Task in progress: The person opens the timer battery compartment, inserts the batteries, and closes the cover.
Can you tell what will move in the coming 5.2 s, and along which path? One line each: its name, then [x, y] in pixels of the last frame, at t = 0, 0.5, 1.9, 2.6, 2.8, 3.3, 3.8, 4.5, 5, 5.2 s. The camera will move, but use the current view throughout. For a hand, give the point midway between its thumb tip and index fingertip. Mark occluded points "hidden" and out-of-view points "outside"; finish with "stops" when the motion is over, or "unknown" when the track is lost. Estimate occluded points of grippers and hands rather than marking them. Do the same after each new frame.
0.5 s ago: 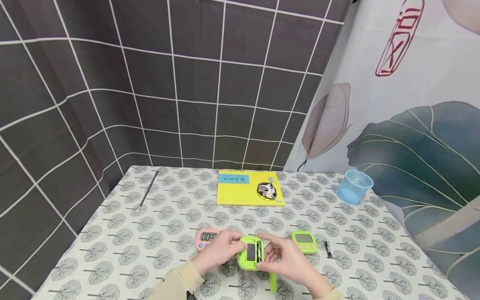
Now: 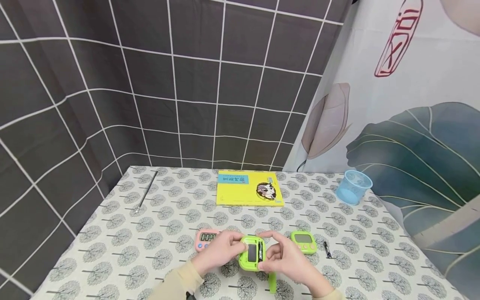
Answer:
green battery cover: [272, 283] [272, 283] [272, 280] [272, 279] [272, 279] [269, 278] [268, 268] [267, 253] [263, 256] [261, 256]
right hand: [261, 253] [261, 250] [276, 285] [274, 284] [273, 283] [270, 280] [268, 266] [270, 248] [266, 251] [265, 250]

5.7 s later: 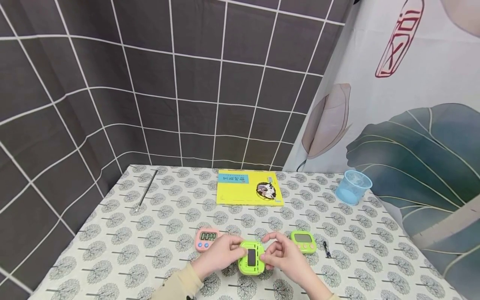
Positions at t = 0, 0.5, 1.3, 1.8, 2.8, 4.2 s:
left hand: [253, 251] [253, 252] [256, 252] [257, 255] [256, 258] [259, 260]
right hand: [264, 251] [264, 252] [264, 257] [265, 260] [267, 254] [261, 264]

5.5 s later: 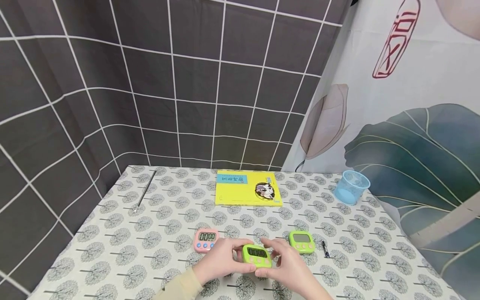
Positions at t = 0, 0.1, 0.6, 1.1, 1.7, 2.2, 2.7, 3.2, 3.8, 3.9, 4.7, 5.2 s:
green digital timer: [257, 256] [257, 256] [259, 252] [261, 254] [260, 249] [259, 243] [257, 242] [262, 241] stops
left hand: [259, 258] [259, 258] [259, 254] [259, 256] [256, 254] [251, 251] [250, 251] [251, 248] [278, 244] [281, 244] [298, 245] [298, 249]
right hand: [260, 257] [260, 257] [267, 256] [268, 258] [268, 254] [264, 246] [264, 246] [280, 244] [307, 242] [309, 244] [312, 248] [310, 249]

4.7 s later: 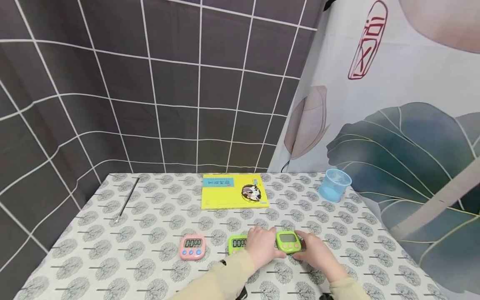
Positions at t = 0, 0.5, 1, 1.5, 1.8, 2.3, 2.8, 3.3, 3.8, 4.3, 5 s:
green digital timer: [288, 242] [287, 243] [286, 242] [283, 238] [280, 238] [277, 238] [275, 239] [274, 239] [272, 243] [269, 246] [266, 245]
left hand: [284, 245] [285, 249] [284, 244] [281, 241] [278, 238] [276, 238] [275, 241] [272, 232] [271, 236] stops
right hand: [298, 247] [296, 248] [295, 247] [292, 239] [290, 235] [288, 238] [285, 240] [283, 241] [277, 248] [272, 252] [268, 256]

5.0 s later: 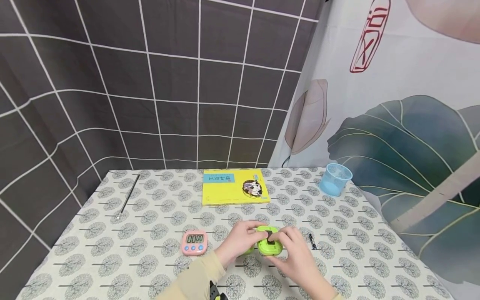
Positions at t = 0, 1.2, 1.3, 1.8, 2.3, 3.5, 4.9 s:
green battery cover: [277, 240] [277, 241] [277, 241] [278, 244] [278, 245] [280, 249] [283, 279]
right hand: [270, 251] [277, 244] [277, 246] [279, 249] [279, 250] [282, 243] [282, 272]

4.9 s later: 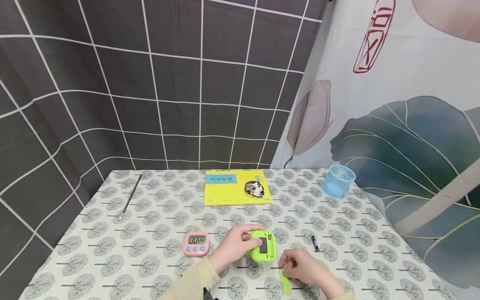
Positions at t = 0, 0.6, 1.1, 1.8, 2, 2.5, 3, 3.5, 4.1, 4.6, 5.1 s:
green digital timer: [263, 246] [262, 247] [263, 247] [262, 247] [261, 247] [261, 249] [261, 249] [261, 249] [262, 252] [263, 254] [263, 256]
small black battery: [315, 243] [315, 243] [315, 243] [311, 243] [304, 243] [284, 246] [272, 254] [271, 254] [270, 251] [271, 254] [271, 255]
left hand: [267, 237] [267, 238] [267, 238] [265, 238] [265, 238] [266, 240] [265, 240] [266, 239] [266, 242] [268, 246] [268, 247]
right hand: [284, 274] [299, 249] [316, 246] [314, 246] [308, 244] [286, 248] [274, 256] [272, 256] [273, 249] [273, 253] [273, 256]

